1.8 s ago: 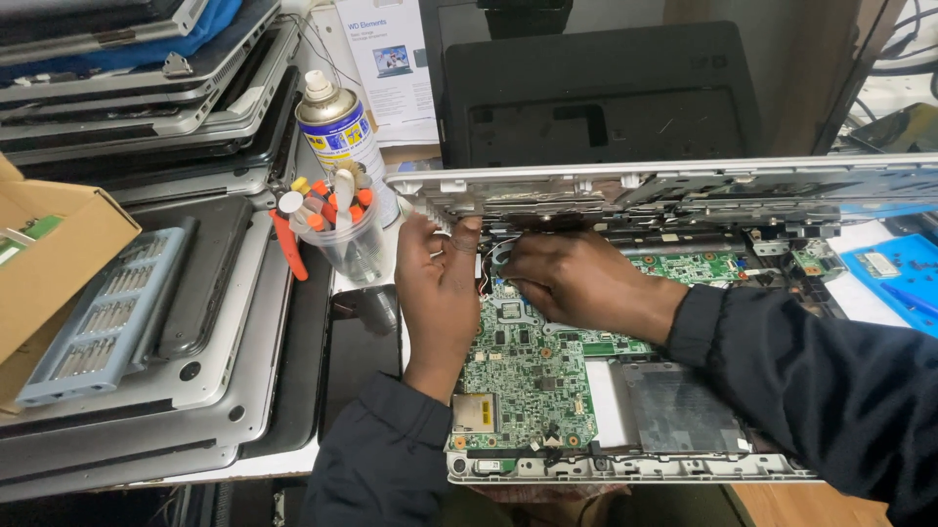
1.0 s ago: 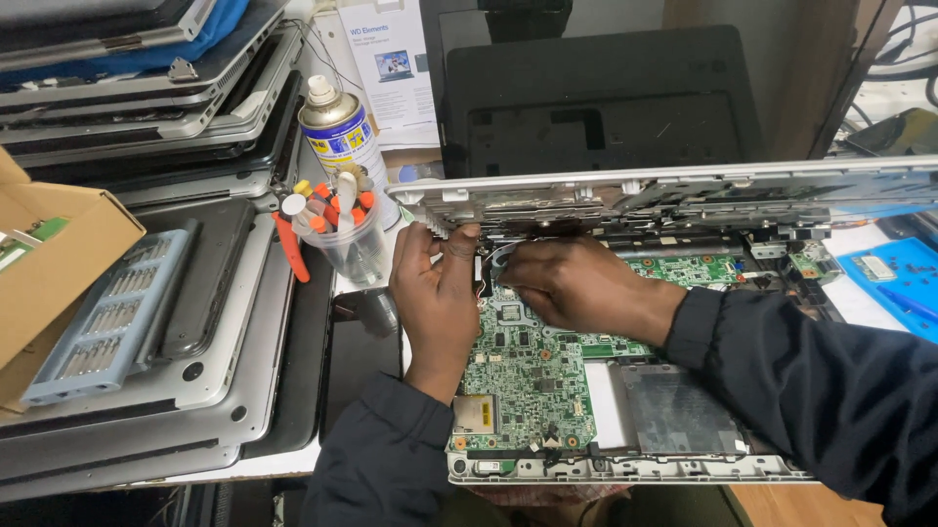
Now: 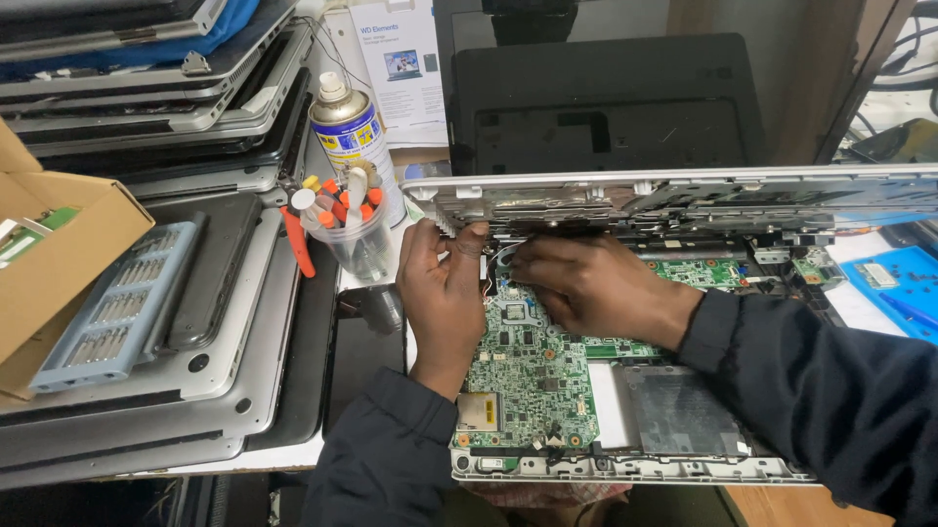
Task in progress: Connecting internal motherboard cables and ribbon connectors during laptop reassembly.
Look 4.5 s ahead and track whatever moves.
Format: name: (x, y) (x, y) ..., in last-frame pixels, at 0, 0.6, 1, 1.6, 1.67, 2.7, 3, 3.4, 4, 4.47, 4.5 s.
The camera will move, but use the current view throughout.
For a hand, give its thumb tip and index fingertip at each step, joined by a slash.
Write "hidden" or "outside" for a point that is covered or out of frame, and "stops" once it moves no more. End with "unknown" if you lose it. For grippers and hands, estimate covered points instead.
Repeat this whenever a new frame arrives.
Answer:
silver laptop keyboard top cover: (674, 205) (674, 207) (673, 206) (657, 208) (657, 208) (660, 210) (660, 210) (662, 209) (661, 206) stops
left hand: (471, 226)/(460, 233) (472, 225)/(462, 231) (473, 225)/(462, 225) (471, 226)/(458, 219) stops
right hand: (545, 282)/(520, 283) (540, 306)/(529, 302) (524, 303)/(524, 304) (515, 300)/(514, 295) (514, 298)/(517, 293) (515, 296)/(511, 292) (517, 296)/(512, 292) (526, 289)/(518, 289) (513, 292)/(511, 291) stops

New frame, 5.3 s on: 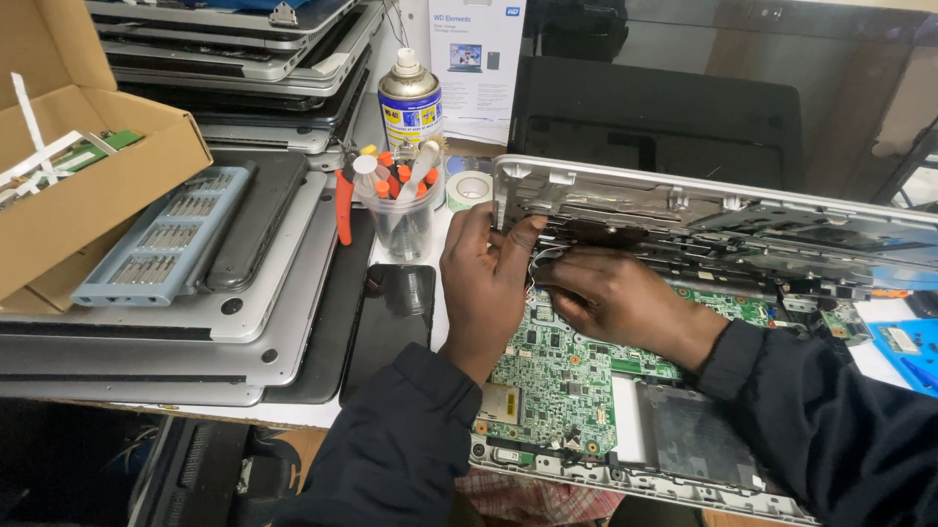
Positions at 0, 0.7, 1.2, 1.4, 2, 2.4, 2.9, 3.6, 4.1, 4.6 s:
right hand: (557, 294)/(546, 294) (560, 298)/(548, 295) (568, 301)/(550, 301) (573, 301)/(551, 301) (560, 296)/(546, 297) (552, 289)/(544, 290) (558, 292)/(546, 296) (560, 286)/(542, 291) (554, 280)/(548, 273) (556, 278)/(545, 270)

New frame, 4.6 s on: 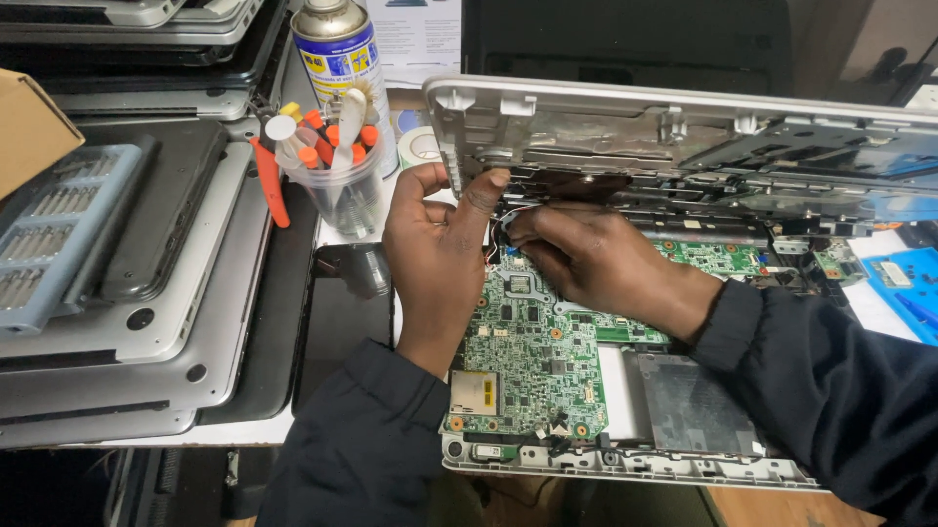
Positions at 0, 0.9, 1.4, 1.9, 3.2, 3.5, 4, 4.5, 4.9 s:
white ribbon cable with blue tip: (511, 249) (514, 253) (537, 241) (525, 243) (508, 238) (506, 232) (510, 232) (513, 241) (500, 229)
right hand: (529, 245)/(514, 238) (525, 251)/(509, 241) (531, 254)/(515, 251) (551, 267)/(532, 263) (520, 258)/(511, 253) (519, 262)/(508, 259) (531, 276)/(530, 274) (555, 252)/(533, 248) (548, 243)/(512, 244)

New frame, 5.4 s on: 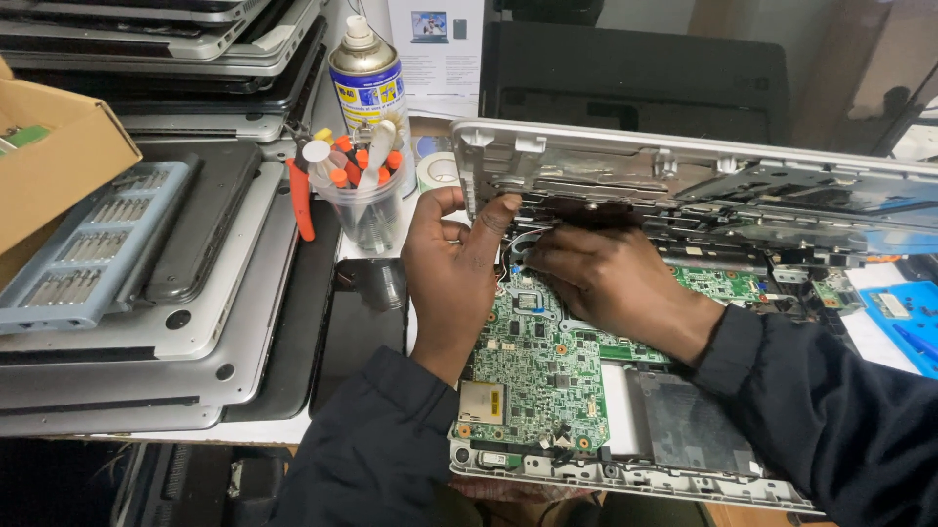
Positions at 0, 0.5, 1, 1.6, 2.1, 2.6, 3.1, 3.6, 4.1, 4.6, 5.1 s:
right hand: (549, 265)/(535, 272) (546, 267)/(535, 273) (548, 269)/(539, 275) (548, 269)/(536, 275) (544, 271)/(530, 271) (543, 270)/(529, 270) (544, 271)/(531, 268) (548, 268)/(533, 268) (551, 305)/(538, 308) (542, 285)/(529, 282) (545, 279)/(532, 274)

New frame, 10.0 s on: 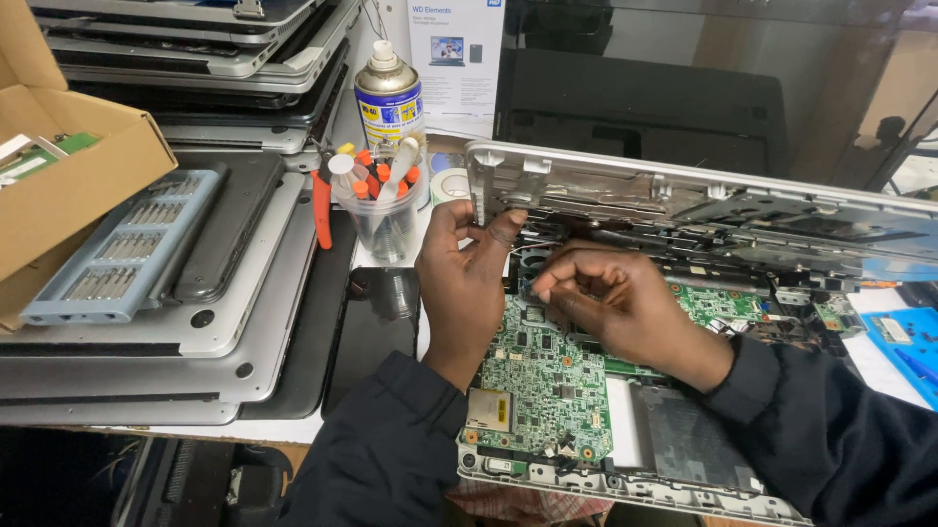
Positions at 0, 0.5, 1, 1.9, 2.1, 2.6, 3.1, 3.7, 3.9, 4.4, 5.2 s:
silver laptop keyboard top cover: (699, 218) (699, 217) (700, 213) (701, 215) (702, 216) (704, 215) (701, 216) (705, 229) (697, 225) (686, 244) (690, 236)

